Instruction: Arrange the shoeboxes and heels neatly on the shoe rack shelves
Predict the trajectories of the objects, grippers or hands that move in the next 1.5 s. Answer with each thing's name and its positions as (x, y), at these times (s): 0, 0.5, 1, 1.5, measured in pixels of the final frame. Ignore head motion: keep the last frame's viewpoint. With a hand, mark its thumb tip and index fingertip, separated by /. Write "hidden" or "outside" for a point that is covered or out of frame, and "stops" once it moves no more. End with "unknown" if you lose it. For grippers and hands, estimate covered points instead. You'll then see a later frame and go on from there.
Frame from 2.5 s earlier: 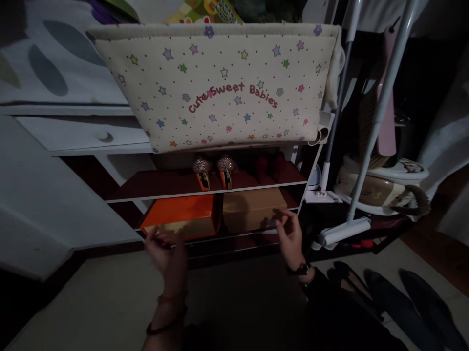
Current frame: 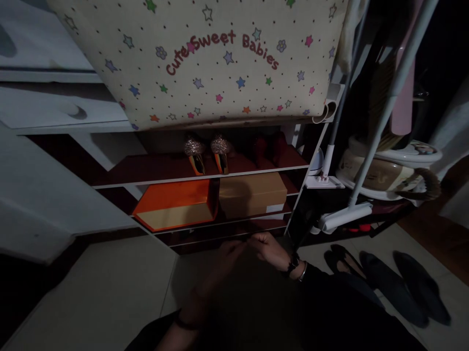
brown cardboard shoebox: (252, 194) (252, 194) (263, 196) (265, 195)
left hand: (249, 244)/(244, 253) (241, 230)/(237, 230) (255, 229)/(243, 219) (254, 228)/(248, 217)
right hand: (244, 238)/(257, 251) (262, 221)/(268, 230) (292, 187)/(291, 191) (285, 194)/(289, 192)

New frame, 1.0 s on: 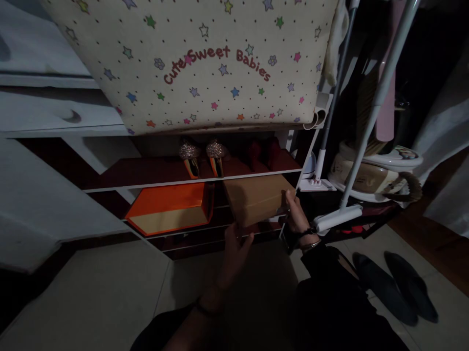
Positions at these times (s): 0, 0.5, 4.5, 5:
orange shoebox: (170, 208) (170, 208) (161, 271) (173, 265)
left hand: (250, 232)/(238, 222) (249, 231)/(243, 220) (162, 350)/(162, 333) (192, 323)/(203, 302)
right hand: (286, 190)/(286, 194) (279, 197)/(284, 195) unknown

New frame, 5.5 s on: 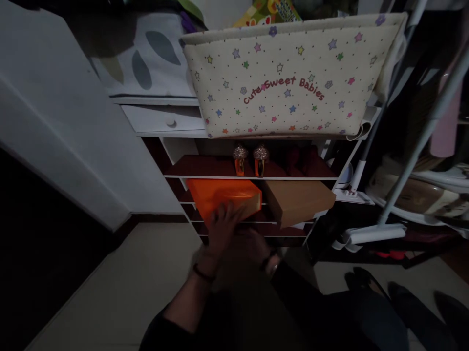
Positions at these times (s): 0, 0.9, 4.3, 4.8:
brown cardboard shoebox: (299, 201) (295, 198) (308, 189) (308, 189)
left hand: (233, 220)/(242, 205) (278, 213)/(278, 208) (269, 223)/(266, 218) (290, 176)/(283, 164)
right hand: (238, 236)/(238, 232) (293, 225)/(289, 206) (320, 163)/(327, 157) (307, 150)/(308, 145)

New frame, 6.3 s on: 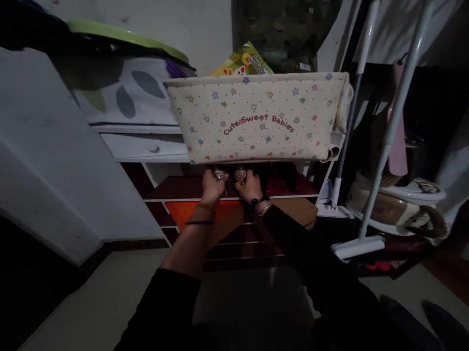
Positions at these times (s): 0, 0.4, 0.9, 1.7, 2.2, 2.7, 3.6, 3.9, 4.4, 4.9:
glittery gold high heel: (218, 176) (198, 190) (203, 189) stops
glittery gold high heel: (240, 176) (231, 187) (240, 186) stops
left hand: (227, 173)/(216, 166) (207, 189)/(193, 192) (210, 193)/(190, 188) (262, 278)/(270, 269) (265, 256)/(263, 246) unknown
right hand: (237, 185)/(245, 170) (240, 185)/(227, 179) (248, 196)/(236, 183) (263, 271)/(262, 280) (277, 241)/(274, 248) (268, 255)/(261, 248) (267, 257)/(271, 269) (266, 243)/(272, 262) (309, 223)/(300, 263) (310, 227)/(301, 265)

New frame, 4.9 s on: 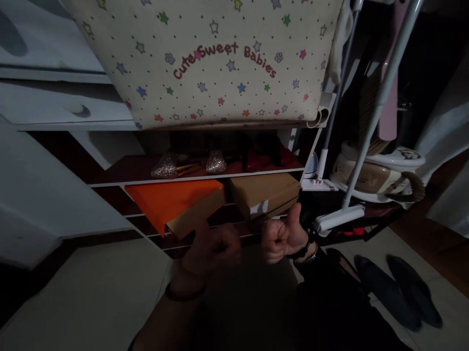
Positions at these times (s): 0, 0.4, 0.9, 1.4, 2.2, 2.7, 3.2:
orange shoebox: (177, 206) (177, 206) (177, 206) (177, 206) (168, 209) stops
brown cardboard shoebox: (265, 196) (265, 196) (265, 195) (263, 197) (265, 201) (267, 222) (290, 240)
left hand: (190, 219)/(216, 259) (217, 218)/(216, 251) (226, 221)/(218, 238) (207, 220)/(206, 218) (196, 224)/(196, 223) (214, 218)/(221, 219) (220, 212)/(235, 210)
right hand: (296, 200)/(286, 243) (283, 209)/(268, 237) (265, 218)/(272, 190) (258, 225)/(250, 206) (260, 234)/(245, 223) (269, 272)/(254, 269) (302, 302)/(347, 258)

